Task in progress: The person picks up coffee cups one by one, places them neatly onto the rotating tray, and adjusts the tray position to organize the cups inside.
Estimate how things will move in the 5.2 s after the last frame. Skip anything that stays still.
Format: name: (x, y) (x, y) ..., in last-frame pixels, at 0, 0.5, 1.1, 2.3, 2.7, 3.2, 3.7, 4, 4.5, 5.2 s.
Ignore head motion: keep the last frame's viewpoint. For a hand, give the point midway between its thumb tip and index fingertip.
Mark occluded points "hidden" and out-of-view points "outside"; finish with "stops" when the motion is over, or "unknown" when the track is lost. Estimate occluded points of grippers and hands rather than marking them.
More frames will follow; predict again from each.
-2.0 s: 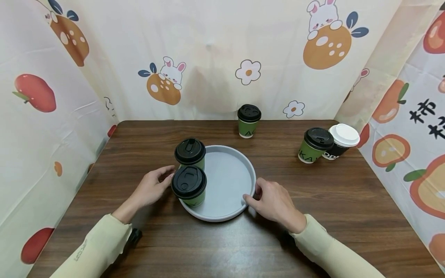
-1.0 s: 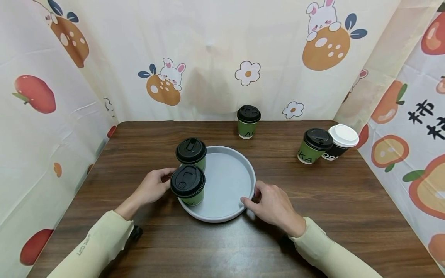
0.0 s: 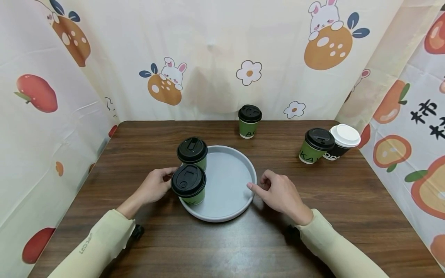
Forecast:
right hand: (256, 187) (258, 172) (259, 153) (262, 132) (263, 129) (260, 127) (257, 125) (255, 125) stops

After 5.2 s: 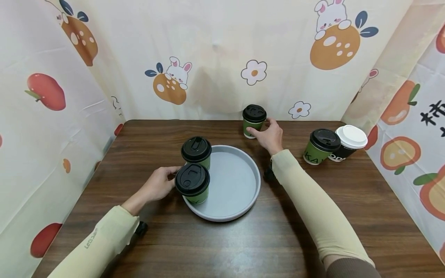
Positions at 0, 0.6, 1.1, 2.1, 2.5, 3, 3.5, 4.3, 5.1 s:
right hand: (257, 123) (256, 122) (255, 121) (253, 120) (252, 118) (251, 117) (249, 117) (253, 115) (255, 116)

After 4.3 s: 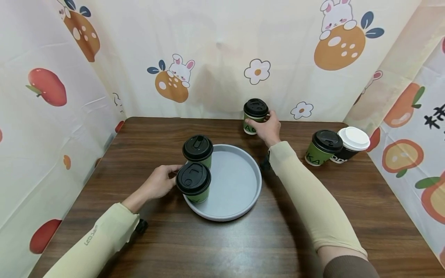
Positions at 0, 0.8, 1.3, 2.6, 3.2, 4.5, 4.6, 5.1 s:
green coffee cup with black lid: (254, 116) (256, 116) (254, 117) (249, 126) (246, 134) (242, 149) (242, 150) (238, 159)
right hand: (256, 115) (257, 115) (256, 117) (250, 127) (247, 134) (244, 151) (243, 152) (240, 160)

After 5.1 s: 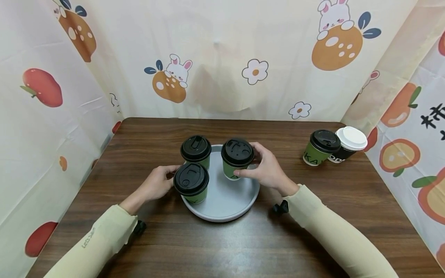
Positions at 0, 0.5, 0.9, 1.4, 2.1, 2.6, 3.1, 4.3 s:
green coffee cup with black lid: (236, 159) (234, 165) (231, 173) (229, 179) (228, 188) (227, 192) stops
right hand: (238, 160) (236, 169) (233, 176) (230, 182) (229, 191) (228, 195) (228, 195) (247, 169)

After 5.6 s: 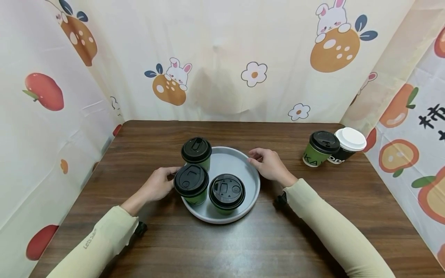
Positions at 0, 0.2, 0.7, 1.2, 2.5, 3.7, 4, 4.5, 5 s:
green coffee cup with black lid: (227, 195) (227, 195) (227, 195) (225, 194) (221, 196) (215, 195) (213, 194) (210, 194) (207, 193)
green coffee cup with black lid: (192, 185) (192, 185) (192, 185) (191, 184) (190, 180) (190, 175) (190, 174) (190, 171) (190, 168)
green coffee cup with black lid: (197, 156) (197, 156) (197, 156) (198, 155) (202, 154) (206, 151) (208, 151) (210, 150) (213, 149)
left hand: (182, 174) (183, 175) (183, 174) (183, 172) (176, 170) (168, 171) stops
right hand: (248, 157) (247, 158) (247, 159) (248, 160) (251, 165) (255, 171) (256, 173) (258, 177) (260, 181)

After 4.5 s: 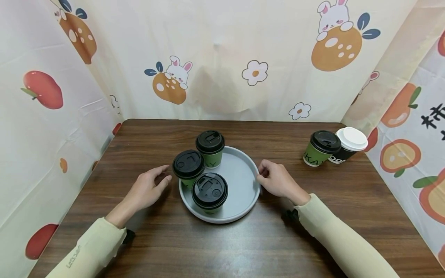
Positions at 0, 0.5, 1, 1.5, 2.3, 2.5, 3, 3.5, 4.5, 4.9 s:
green coffee cup with black lid: (210, 193) (207, 192) (204, 191) (201, 189) (197, 186) (196, 185) stops
green coffee cup with black lid: (190, 171) (190, 168) (191, 165) (193, 162) (197, 158) (197, 157) stops
green coffee cup with black lid: (211, 149) (213, 148) (216, 148) (219, 148) (225, 148) (226, 148) stops
left hand: (168, 172) (169, 173) (172, 174) (173, 175) (177, 174) (178, 173) (180, 174) stops
right hand: (259, 177) (260, 181) (261, 185) (260, 189) (258, 197) (257, 199) (255, 202) (255, 202) (268, 176) (276, 169)

